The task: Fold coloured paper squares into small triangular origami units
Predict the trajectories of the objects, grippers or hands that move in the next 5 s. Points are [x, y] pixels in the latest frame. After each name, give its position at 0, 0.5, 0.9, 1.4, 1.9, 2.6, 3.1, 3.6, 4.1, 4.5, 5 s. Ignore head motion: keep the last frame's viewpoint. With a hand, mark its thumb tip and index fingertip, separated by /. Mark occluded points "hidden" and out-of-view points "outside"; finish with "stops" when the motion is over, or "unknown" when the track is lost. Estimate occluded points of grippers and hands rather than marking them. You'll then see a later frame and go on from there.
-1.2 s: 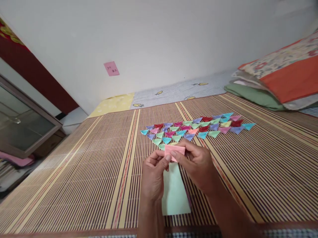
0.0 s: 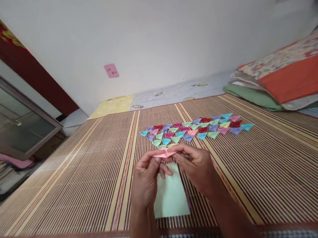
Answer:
left hand: [162, 155]/[164, 152] [163, 158]/[167, 158] [160, 155]/[158, 153] [154, 152]/[154, 155] [155, 152]/[152, 152] [155, 151]/[152, 151] [160, 153]/[156, 158] [159, 154]/[156, 155] [161, 156]/[155, 154] [161, 157]/[159, 156] [161, 154]/[163, 158]
right hand: [173, 154]/[168, 153] [171, 157]/[168, 158] [170, 154]/[166, 155] [169, 155]/[165, 157] [167, 156]/[163, 159] [167, 156]/[162, 158] [167, 156]/[163, 158] [167, 157]/[165, 159] [167, 159]/[164, 163] [167, 159]/[164, 164] [167, 157]/[168, 163]

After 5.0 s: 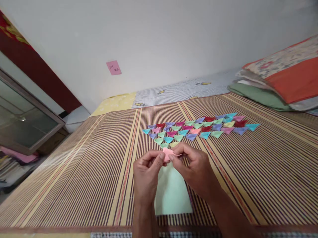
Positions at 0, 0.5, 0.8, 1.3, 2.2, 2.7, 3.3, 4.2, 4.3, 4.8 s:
pink origami paper: [168, 155] [169, 155] [169, 155] [172, 158] [175, 153] [176, 153] [178, 152] [171, 153] [170, 153] [167, 152]
left hand: [165, 152]/[167, 156] [169, 154]/[167, 159] [169, 153]/[166, 159] [172, 155]/[171, 161] [180, 155]/[177, 154] [172, 151]/[178, 156] [176, 152]/[178, 153] [171, 152]/[170, 157] [168, 151]/[168, 156] [165, 150]/[166, 155]
right hand: [171, 155]/[172, 162] [172, 153]/[173, 162] [172, 153]/[176, 159] [172, 152]/[171, 158] [180, 145]/[179, 151] [182, 146]/[180, 150] [184, 145]/[182, 150] [170, 155]/[172, 156] [169, 154]/[171, 157] [175, 149]/[170, 155]

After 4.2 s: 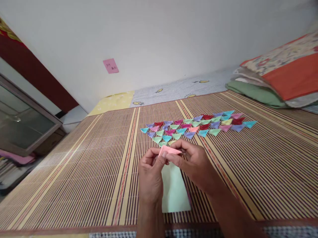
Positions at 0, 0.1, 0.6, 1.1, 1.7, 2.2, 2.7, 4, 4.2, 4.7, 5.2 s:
pink origami paper: [169, 151] [167, 151] [165, 151] [173, 160] [171, 154] [175, 159] [164, 148] hidden hidden hidden hidden
left hand: [168, 151]/[167, 155] [166, 150]/[165, 155] [163, 149]/[164, 153] [171, 151]/[172, 166] [165, 150]/[168, 163] [171, 152]/[171, 164] [160, 148]/[161, 157] unknown
right hand: [167, 154]/[169, 155] [166, 153]/[168, 156] [173, 147]/[168, 154] [175, 150]/[180, 161] [171, 151]/[178, 163] [173, 147]/[182, 164] [166, 157]/[174, 168] unknown

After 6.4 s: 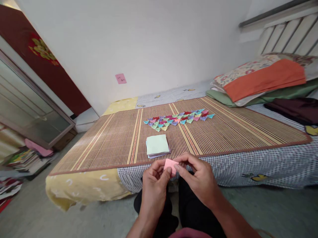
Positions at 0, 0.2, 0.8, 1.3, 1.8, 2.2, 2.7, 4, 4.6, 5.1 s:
left hand: [174, 166]/[174, 163] [172, 164]/[175, 165] [172, 163]/[172, 166] [176, 165]/[173, 166] [172, 163]/[170, 167] [179, 167]/[171, 163] [175, 176]/[174, 165] [171, 168]/[171, 169] [171, 166]/[168, 168] [169, 165]/[168, 168]
right hand: [177, 163]/[176, 167] [177, 164]/[177, 169] [173, 169]/[179, 179] [174, 168]/[181, 179] [177, 169]/[181, 180] [179, 164]/[180, 175] [180, 167]/[177, 166] [173, 168]/[175, 176] [170, 164]/[173, 166] [171, 164]/[173, 169]

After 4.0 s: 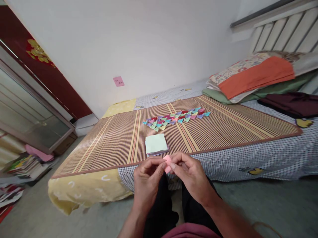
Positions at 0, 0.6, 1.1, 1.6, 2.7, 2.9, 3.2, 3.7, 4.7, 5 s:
pink origami paper: [168, 163] [167, 162] [165, 160] [166, 161] [163, 160] [166, 163] [165, 164] [168, 161] [169, 159] [170, 157]
left hand: [167, 163]/[167, 164] [167, 161]/[165, 163] [165, 160]/[164, 163] [166, 160]/[161, 158] [164, 159]/[163, 164] [168, 162]/[164, 164] [166, 161]/[163, 166] [168, 159]/[167, 167] [169, 157]/[168, 163] [172, 158]/[174, 163]
right hand: [169, 162]/[171, 170] [166, 159]/[169, 161] [167, 159]/[169, 164] [167, 162]/[171, 165] [167, 157]/[167, 164] [168, 161]/[171, 170] [166, 163]/[169, 168] [168, 164]/[174, 171] [173, 157]/[174, 163] [176, 155]/[171, 158]

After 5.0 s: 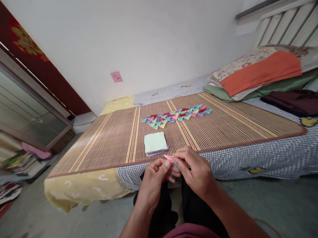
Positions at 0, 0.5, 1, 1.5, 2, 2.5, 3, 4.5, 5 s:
pink origami paper: [170, 159] [166, 162] [166, 160] [165, 160] [164, 161] [161, 158] [161, 158] [168, 164] [169, 166]
left hand: [172, 160]/[174, 165] [166, 160]/[165, 154] [167, 159]/[167, 154] [170, 163]/[168, 154] [168, 162]/[167, 156] [162, 157]/[161, 155] [163, 157]/[160, 154] [170, 161]/[169, 165] [171, 161]/[170, 168]
right hand: [177, 157]/[171, 160] [173, 169]/[165, 168] [173, 162]/[169, 165] [171, 158]/[170, 164] [169, 159]/[170, 166] [165, 159]/[167, 167] [164, 157]/[164, 166] [170, 159]/[179, 167] [169, 154]/[176, 167]

